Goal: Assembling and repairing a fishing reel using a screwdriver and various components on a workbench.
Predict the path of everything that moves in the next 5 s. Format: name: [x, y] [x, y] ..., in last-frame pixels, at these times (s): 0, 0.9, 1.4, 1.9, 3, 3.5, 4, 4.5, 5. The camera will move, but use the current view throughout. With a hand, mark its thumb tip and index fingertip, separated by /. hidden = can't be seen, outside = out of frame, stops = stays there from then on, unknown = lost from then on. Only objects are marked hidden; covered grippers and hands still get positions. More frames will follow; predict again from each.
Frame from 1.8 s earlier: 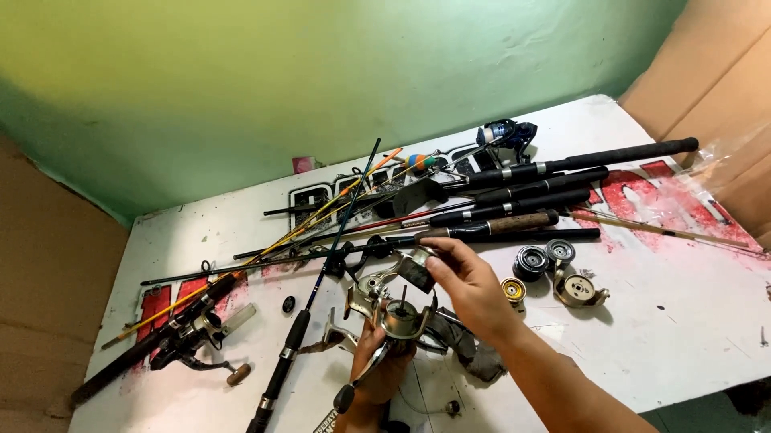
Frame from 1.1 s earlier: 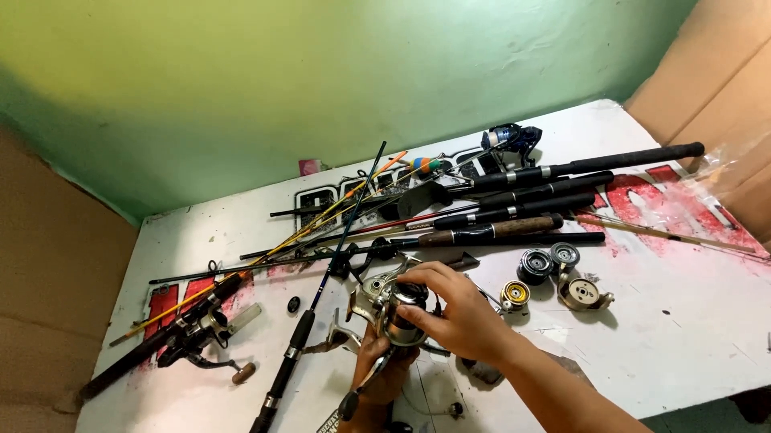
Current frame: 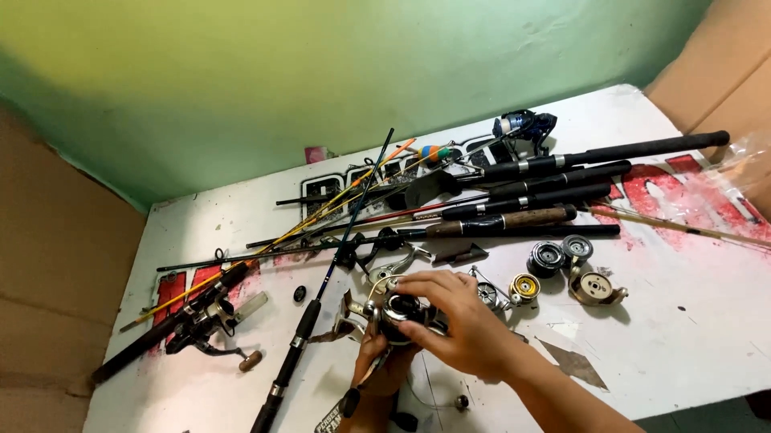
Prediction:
silver spinning reel body: [385, 327] [392, 321] [391, 321] [396, 320] [389, 324] [392, 323] [398, 332] [390, 333] [343, 330]
black and chrome reel spool: [405, 309] [415, 312] [413, 318] [408, 318] [406, 312] [395, 306] [407, 320] [394, 318] [336, 313]
left hand: [382, 339]/[401, 308] [402, 340]/[398, 304] [401, 343]/[398, 311] [404, 341]/[409, 325] [401, 343]/[404, 321] [384, 336]/[389, 313] [390, 345]/[393, 311] [383, 345]/[377, 314] [331, 340]/[348, 311]
right hand: [403, 329]/[393, 294] [416, 332]/[398, 293] [405, 339]/[397, 305] [408, 345]/[389, 300] [411, 336]/[408, 288] [514, 293]/[511, 277] [442, 330]/[438, 295] [449, 312]/[447, 271] [479, 300]/[475, 283]

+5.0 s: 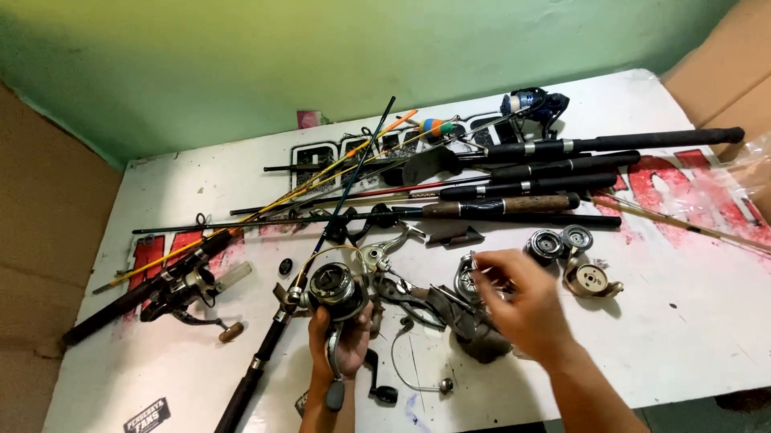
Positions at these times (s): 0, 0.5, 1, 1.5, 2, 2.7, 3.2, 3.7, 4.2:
silver spinning reel body: [336, 302] [354, 300] [367, 298] [385, 292] [387, 297] [388, 297] [387, 299] [390, 305] [385, 309]
black and chrome reel spool: [330, 285] [357, 287] [374, 287] [401, 280] [404, 289] [406, 292] [405, 294] [405, 299] [402, 302]
round silver drag knob: hidden hidden hidden [425, 279] [412, 295] stops
left hand: [323, 312]/[342, 283] [348, 313]/[363, 289] [367, 314]/[361, 276] [395, 310]/[389, 271] [401, 313]/[397, 277] [403, 315]/[400, 279] [403, 318]/[400, 282] [399, 324]/[396, 282] [395, 329]/[396, 285]
right hand: [478, 280]/[477, 262] [417, 298]/[404, 281] [423, 301]/[415, 288] [427, 295]/[417, 271] [415, 307]/[403, 285] [416, 310]/[407, 286] [414, 308]/[409, 290] [420, 313]/[405, 290] [416, 316]/[406, 290]

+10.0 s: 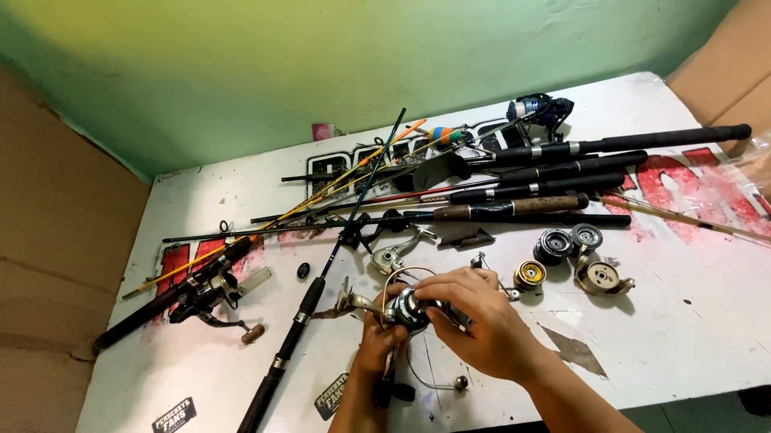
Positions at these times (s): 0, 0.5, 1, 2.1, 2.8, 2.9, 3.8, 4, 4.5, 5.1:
silver spinning reel body: [390, 313] [390, 312] [393, 313] [403, 317] [408, 317] [408, 316] [404, 306] [406, 301] [392, 300] [405, 311]
black and chrome reel spool: [407, 308] [408, 309] [411, 310] [423, 313] [429, 313] [429, 312] [414, 295] [414, 289] [396, 286] [415, 301]
round silver drag knob: [417, 303] [417, 303] [422, 306] [426, 315] [435, 313] [434, 313] [417, 290] [416, 282] [396, 280] [417, 295]
left hand: [405, 332]/[407, 289] [405, 331]/[405, 288] [409, 333]/[409, 291] [415, 335]/[418, 295] [425, 336]/[422, 298] [427, 334]/[422, 300] [400, 321]/[397, 283] [398, 312]/[401, 287] [381, 307]/[398, 286] [401, 326]/[403, 286]
right hand: [429, 317]/[418, 302] [428, 315]/[415, 301] [439, 314]/[418, 301] [435, 324]/[420, 307] [433, 321]/[441, 317] [432, 322]/[439, 315] [531, 291]/[533, 265] [533, 286]/[536, 259] [535, 276]/[535, 255] [482, 288]/[490, 251]

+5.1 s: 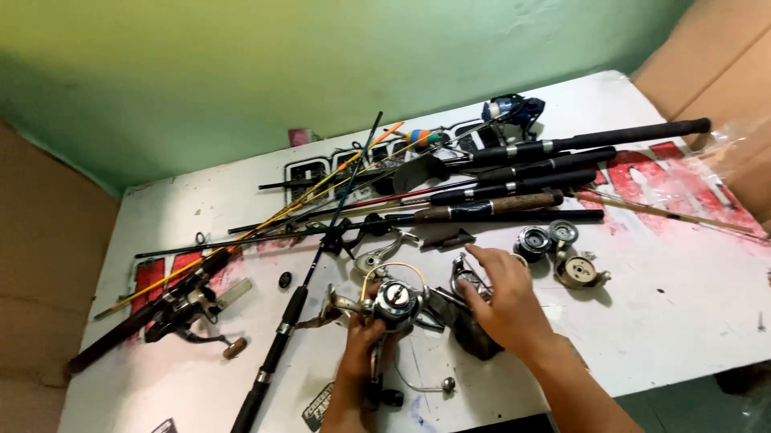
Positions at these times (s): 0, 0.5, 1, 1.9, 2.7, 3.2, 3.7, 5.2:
silver spinning reel body: [385, 312] [381, 316] [380, 306] [386, 313] [387, 305] [384, 293] [389, 302] [401, 299]
black and chrome reel spool: [395, 301] [399, 310] [398, 301] [403, 306] [404, 298] [388, 277] [398, 289] [408, 281]
round silver drag knob: [398, 295] [412, 305] [408, 300] [410, 304] [409, 299] [387, 270] [402, 280] [411, 273]
left hand: [383, 326]/[383, 287] [397, 334]/[393, 294] [395, 325]/[388, 287] [402, 330]/[402, 292] [404, 323]/[394, 287] [369, 302]/[377, 284] [377, 320]/[394, 294] [390, 317]/[386, 279]
right hand: [461, 284]/[467, 248] [412, 314]/[414, 301] [404, 305]/[411, 298] [407, 311]/[410, 301] [407, 304]/[410, 295] [411, 310]/[409, 277] [414, 297]/[410, 265] [435, 295]/[436, 251]

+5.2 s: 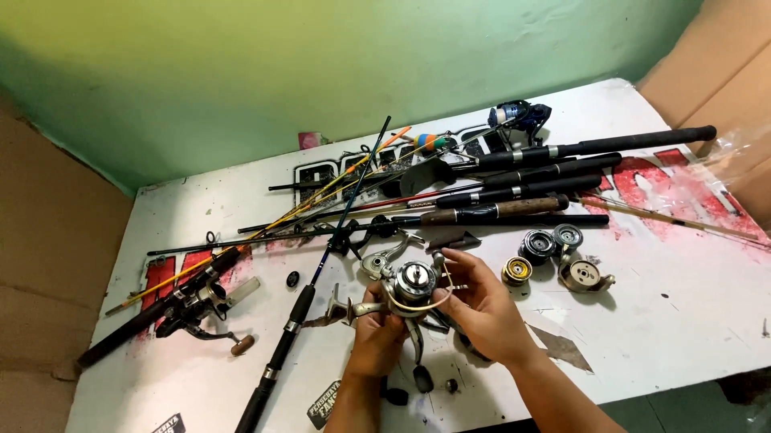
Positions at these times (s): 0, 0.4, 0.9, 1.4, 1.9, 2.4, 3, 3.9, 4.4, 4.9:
silver spinning reel body: [407, 301] [404, 297] [402, 295] [400, 296] [396, 288] [401, 294] [398, 291] [400, 293] [402, 298] [394, 298]
black and chrome reel spool: [414, 283] [406, 279] [407, 279] [403, 274] [396, 265] [408, 277] [399, 271] [401, 276] [405, 283] [394, 279]
round silver drag knob: [417, 275] [408, 272] [410, 273] [404, 266] [397, 257] [411, 271] [400, 264] [403, 269] [407, 276] [395, 273]
left hand: [395, 319]/[393, 280] [399, 311]/[384, 288] [399, 308]/[386, 285] [401, 315]/[386, 295] [393, 308]/[377, 292] [398, 316]/[393, 288] [394, 311]/[383, 284] [399, 315]/[382, 282] [403, 317]/[386, 275] [398, 307]/[383, 275]
right hand: [441, 297]/[442, 253] [434, 311]/[426, 270] [444, 304]/[443, 269] [425, 313]/[424, 274] [451, 312]/[442, 292] [434, 308]/[435, 263] [446, 315]/[440, 292] [442, 332]/[434, 307] [438, 305]/[436, 272] [452, 307]/[444, 278]

